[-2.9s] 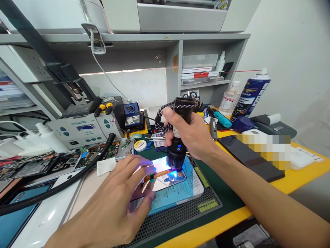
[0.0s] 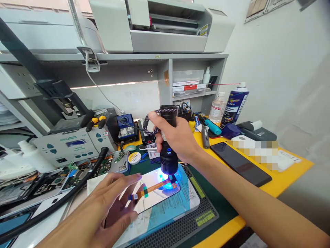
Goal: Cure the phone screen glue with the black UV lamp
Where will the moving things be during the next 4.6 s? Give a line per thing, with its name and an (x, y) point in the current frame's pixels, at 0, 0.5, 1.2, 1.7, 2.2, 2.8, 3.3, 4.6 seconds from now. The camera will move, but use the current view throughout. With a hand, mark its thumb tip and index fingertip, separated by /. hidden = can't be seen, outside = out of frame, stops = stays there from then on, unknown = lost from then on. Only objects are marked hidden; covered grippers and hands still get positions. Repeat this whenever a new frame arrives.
black UV flashlight with braided lanyard: (169, 141) (166, 145) (162, 145) (160, 146) (162, 146) (159, 148) (157, 149) (161, 150)
right hand: (146, 116)/(155, 131) (142, 118)/(156, 136) (142, 117)/(150, 134) (140, 123)/(143, 136) (150, 121)/(150, 131) (150, 127)/(150, 138) (145, 132)/(151, 145) (144, 138)/(154, 144)

